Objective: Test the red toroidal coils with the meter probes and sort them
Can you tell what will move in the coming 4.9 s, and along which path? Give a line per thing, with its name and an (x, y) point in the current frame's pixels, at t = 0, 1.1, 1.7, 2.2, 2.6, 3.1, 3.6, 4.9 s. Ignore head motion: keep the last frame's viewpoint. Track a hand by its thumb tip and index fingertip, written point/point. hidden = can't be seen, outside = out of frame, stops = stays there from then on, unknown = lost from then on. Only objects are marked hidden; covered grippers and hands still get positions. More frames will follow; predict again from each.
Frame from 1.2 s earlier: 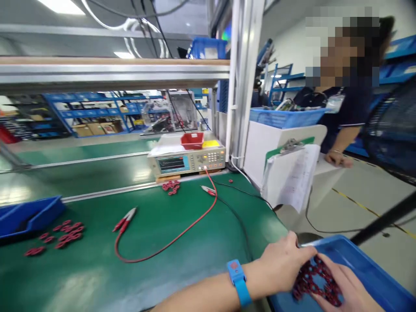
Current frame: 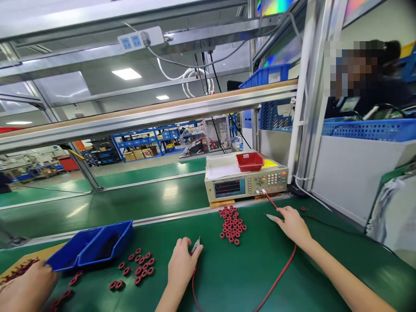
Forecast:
test clip probe with red cable: (195, 247) (216, 254) (220, 262) (218, 268) stops
test clip probe with black cable: (276, 219) (253, 254) (253, 257) (250, 266) (252, 254) (251, 257) (248, 260) (248, 257)
left hand: (198, 244)/(193, 247) (221, 259)/(221, 258) (225, 271)/(226, 271) (224, 276)/(223, 268) stops
right hand: (276, 216)/(276, 213) (253, 256)/(253, 255) (254, 260)/(253, 258) (253, 271)/(250, 266) (253, 258)/(251, 254) (250, 262)/(248, 258) (248, 265)/(244, 260) (245, 261)/(243, 259)

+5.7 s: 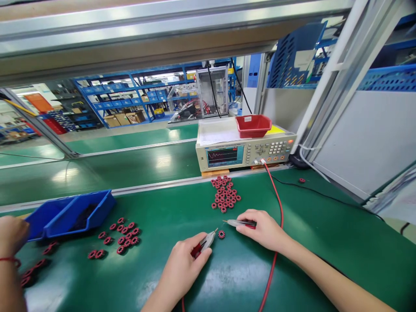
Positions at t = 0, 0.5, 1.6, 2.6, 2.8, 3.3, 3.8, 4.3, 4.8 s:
test clip probe with black cable: (241, 224) (242, 225) (246, 228) (244, 235) (244, 234) (245, 234) (242, 241) (239, 238) (241, 245)
left hand: (209, 248)/(213, 242) (209, 248)/(213, 241) (209, 248)/(212, 244) (208, 248)/(212, 243) (209, 248)/(211, 243) (208, 249)/(212, 242) (209, 249)/(210, 237) (209, 249)/(213, 248) (208, 249)/(211, 254)
right hand: (239, 227)/(237, 226) (238, 228)/(237, 228) (244, 232)/(240, 231) (243, 242)/(239, 239) (243, 242)/(239, 239) (243, 241)/(239, 238) (242, 248)/(237, 243) (239, 241)/(235, 238) (241, 246)/(237, 243)

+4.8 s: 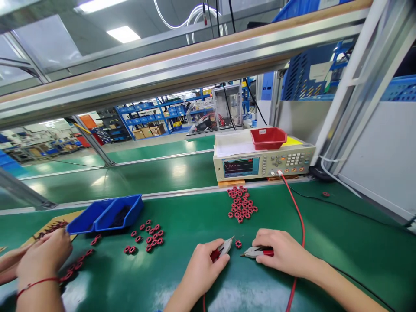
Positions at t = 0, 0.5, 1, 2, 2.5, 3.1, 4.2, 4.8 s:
test clip probe with red cable: (223, 250) (222, 249) (208, 233) (206, 223) (201, 232) stops
test clip probe with black cable: (258, 252) (256, 248) (270, 245) (284, 220) stops
red toroidal coil: (239, 244) (239, 244) (239, 244) (241, 246) (236, 252) (233, 251) (231, 250) (236, 248)
left hand: (226, 255)/(228, 260) (227, 256)/(229, 259) (214, 238)/(212, 230) (216, 248)/(221, 240) (236, 258)/(233, 248) (239, 261)/(229, 245) (235, 258)/(234, 249) (238, 255)/(234, 245)
right hand: (258, 257)/(254, 253) (257, 252)/(253, 249) (272, 249)/(268, 246) (239, 257)/(238, 250) (237, 261)/(232, 249) (238, 261)/(233, 245) (245, 237)/(247, 239) (242, 242)/(243, 249)

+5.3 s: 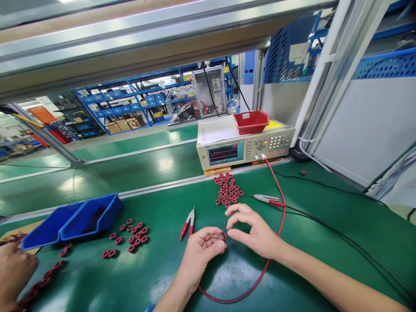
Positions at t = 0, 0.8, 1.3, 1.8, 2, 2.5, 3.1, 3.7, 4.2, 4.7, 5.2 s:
left hand: (226, 242)/(222, 233) (225, 241)/(224, 231) (221, 241)/(219, 230) (229, 250)/(225, 235) (227, 250)/(225, 236) (227, 250)/(220, 233) (224, 247)/(217, 233) (222, 244)/(218, 236) (221, 243)/(217, 238) (223, 245)/(219, 234) (220, 236)/(219, 230)
right hand: (229, 233)/(229, 232) (228, 232)/(231, 236) (234, 223)/(233, 226) (232, 238)/(230, 236) (232, 240)/(229, 237) (231, 238)/(228, 236) (231, 234)/(229, 239) (231, 236)/(229, 243) (231, 236)/(229, 243) (233, 233)/(231, 237) (238, 228)/(237, 234)

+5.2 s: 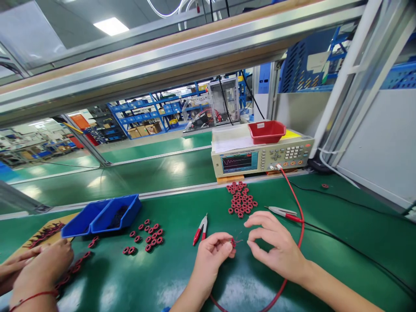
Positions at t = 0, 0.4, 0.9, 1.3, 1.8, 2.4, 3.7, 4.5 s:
test clip probe with red cable: (202, 229) (202, 229) (202, 229) (202, 229) (202, 229) (202, 226) (231, 238) (231, 240)
test clip probe with black cable: (283, 213) (283, 213) (283, 213) (283, 213) (283, 213) (283, 213) (276, 220) (265, 235)
red toroidal coil: (232, 244) (233, 246) (237, 249) (237, 248) (235, 245) (245, 233) stops
left hand: (235, 244)/(233, 239) (233, 241)/(234, 237) (236, 243)/(241, 247) (237, 242)/(242, 248) (233, 240)/(240, 240) (214, 229)/(207, 224) (236, 243)/(236, 235) (237, 243)/(237, 237)
right hand: (253, 238)/(252, 245) (250, 242)/(244, 240) (245, 245)/(244, 250) (247, 243)/(243, 249) (249, 238)/(243, 233) (247, 238)/(245, 236) (276, 227)/(272, 221) (264, 240)/(260, 235)

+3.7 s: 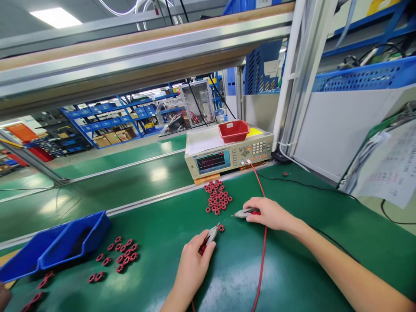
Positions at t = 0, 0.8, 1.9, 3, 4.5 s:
test clip probe with red cable: (209, 238) (209, 240) (170, 234) hidden (175, 229)
test clip probe with black cable: (246, 212) (236, 228) (258, 203) hidden (256, 200)
left hand: (213, 242)/(213, 234) (213, 241)/(214, 235) (192, 242)/(177, 222) (165, 227)/(160, 220) (177, 231)/(180, 227)
right hand: (247, 218)/(244, 214) (238, 233)/(235, 229) (231, 235)/(226, 228) (225, 127)/(228, 126) (259, 202)/(263, 205)

